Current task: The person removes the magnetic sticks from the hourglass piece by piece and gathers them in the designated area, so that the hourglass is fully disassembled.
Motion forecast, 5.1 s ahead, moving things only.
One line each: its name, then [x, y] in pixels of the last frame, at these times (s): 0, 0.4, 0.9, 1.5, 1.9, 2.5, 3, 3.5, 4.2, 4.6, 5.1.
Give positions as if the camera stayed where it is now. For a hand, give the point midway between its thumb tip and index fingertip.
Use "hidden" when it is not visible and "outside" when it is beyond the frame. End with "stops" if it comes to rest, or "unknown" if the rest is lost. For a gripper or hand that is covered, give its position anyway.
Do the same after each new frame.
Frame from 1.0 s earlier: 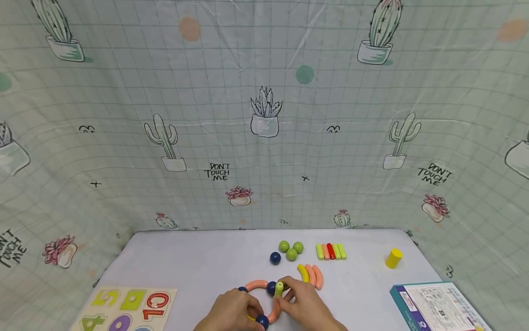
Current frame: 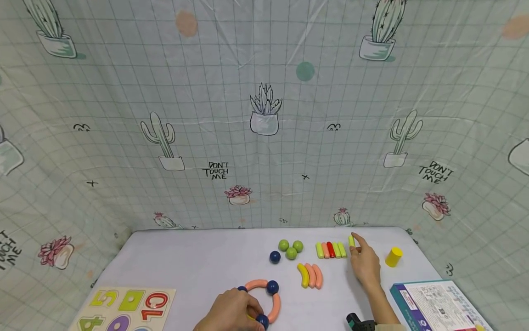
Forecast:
dark blue ball: [262, 321] [262, 321] [262, 321] [260, 321] [253, 316] [248, 313] [246, 317] [243, 316] [247, 319] stops
curved pink stick: [276, 308] [276, 308] [276, 309] [275, 309] [270, 310] [258, 316] [261, 320] [268, 322] [271, 319] [271, 319] hidden
curved yellow stick: [251, 317] [252, 317] [251, 318] [250, 318] [243, 312] [239, 290] [240, 303] [238, 302] [240, 309] stops
left hand: [266, 320] [266, 320] [266, 320] [264, 321] [258, 316] [257, 315] [255, 317] [254, 318] [258, 318] [256, 317] [249, 317]
right hand: [354, 239] [352, 242] [351, 246] [343, 243] [285, 282] [261, 315] [262, 320] [268, 322] [273, 315] [274, 306] [253, 318]

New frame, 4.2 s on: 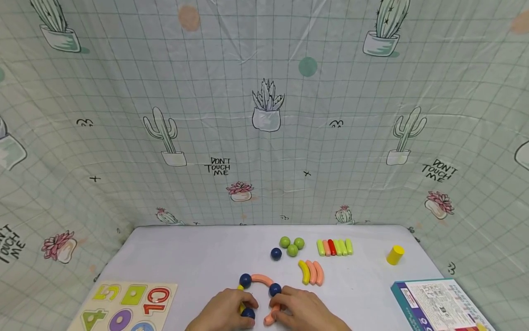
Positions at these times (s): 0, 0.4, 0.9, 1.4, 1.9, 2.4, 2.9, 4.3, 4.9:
dark blue ball: [248, 314] [249, 315] [249, 316] [252, 314] [251, 315] [253, 315] [254, 317] [282, 268] [271, 240]
left hand: [259, 314] [257, 313] [249, 312] stops
right hand: [273, 311] [275, 302] [254, 313] [254, 314] [253, 315] [251, 316] [253, 316] [282, 267] [272, 239]

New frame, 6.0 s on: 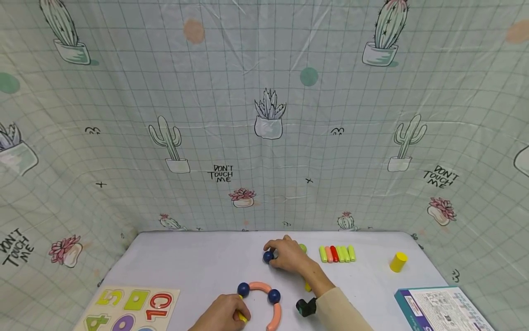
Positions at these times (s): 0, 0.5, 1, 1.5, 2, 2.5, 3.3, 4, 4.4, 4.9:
curved pink stick: [277, 317] [277, 317] [277, 317] [274, 318] [281, 321] hidden hidden [294, 290] [329, 280] [332, 281]
dark blue ball: [274, 296] [274, 296] [274, 297] [272, 298] [269, 295] [258, 299] [250, 301] stops
curved pink stick: [260, 286] [260, 286] [260, 286] [259, 287] [253, 287] [246, 297] [240, 298] hidden hidden hidden
curved yellow stick: [242, 317] [241, 317] [241, 318] [242, 317] [240, 318] [231, 329] hidden hidden hidden hidden
left hand: [249, 319] [249, 319] [249, 319] [249, 319] [251, 320] [258, 298] stops
right hand: [269, 255] [269, 254] [271, 252] [279, 301] [277, 297] [266, 298] [262, 298] [286, 277] [321, 263] [329, 269]

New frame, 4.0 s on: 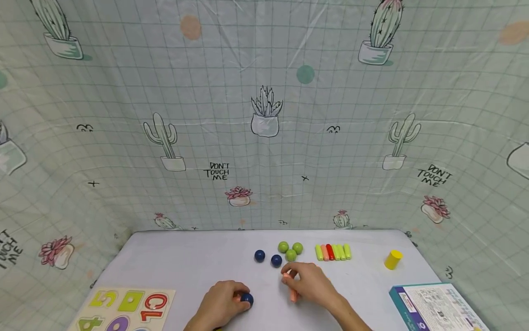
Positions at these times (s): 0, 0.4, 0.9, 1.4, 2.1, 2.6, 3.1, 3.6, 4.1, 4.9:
curved pink stick: [291, 289] [325, 278] [328, 279] [324, 279] stops
dark blue ball: [247, 300] [247, 300] [246, 300] [245, 300] [258, 303] [263, 303] [270, 302] [272, 298] [269, 283] [265, 268]
curved pink stick: hidden hidden hidden [234, 300] [246, 301] [249, 303] [249, 305] stops
right hand: [283, 276] [318, 261] [325, 267] [323, 269] [283, 289] [263, 303] [269, 303] [271, 298] [269, 280] [269, 275]

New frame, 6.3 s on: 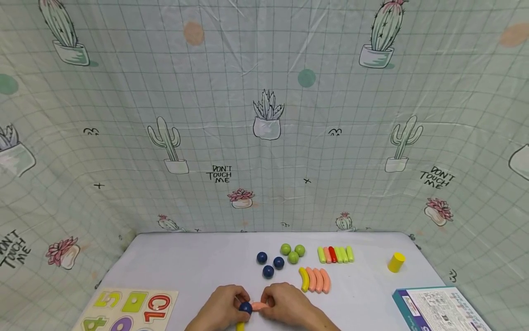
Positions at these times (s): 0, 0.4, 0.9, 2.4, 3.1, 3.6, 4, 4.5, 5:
curved pink stick: [259, 306] [259, 306] [269, 301] [335, 279] stops
dark blue ball: [246, 309] [245, 309] [244, 308] [245, 309] [245, 309] [249, 308] [259, 314] stops
curved yellow stick: [241, 326] [239, 326] [238, 326] [239, 326] [238, 325] [240, 326] [245, 326] [247, 325] [250, 321]
right hand: [263, 306] [263, 307] [269, 300] [336, 275] [336, 271] [314, 274] [274, 307] [264, 315] [264, 314]

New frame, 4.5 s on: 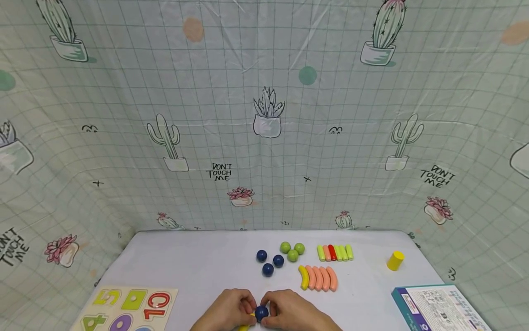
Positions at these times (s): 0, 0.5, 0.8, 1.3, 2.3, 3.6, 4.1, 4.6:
dark blue ball: [261, 314] [262, 312] [259, 309] [256, 306] [242, 290] [255, 268] stops
curved yellow stick: [247, 323] [250, 319] [254, 323] [254, 323] [267, 325] [268, 324] [268, 324] [281, 302]
left hand: [258, 313] [256, 314] [260, 309] [260, 306] [250, 289] [257, 266] [256, 267] [251, 267]
right hand: [264, 313] [264, 312] [264, 307] [264, 319] [272, 329] [274, 326] [272, 325] [284, 303]

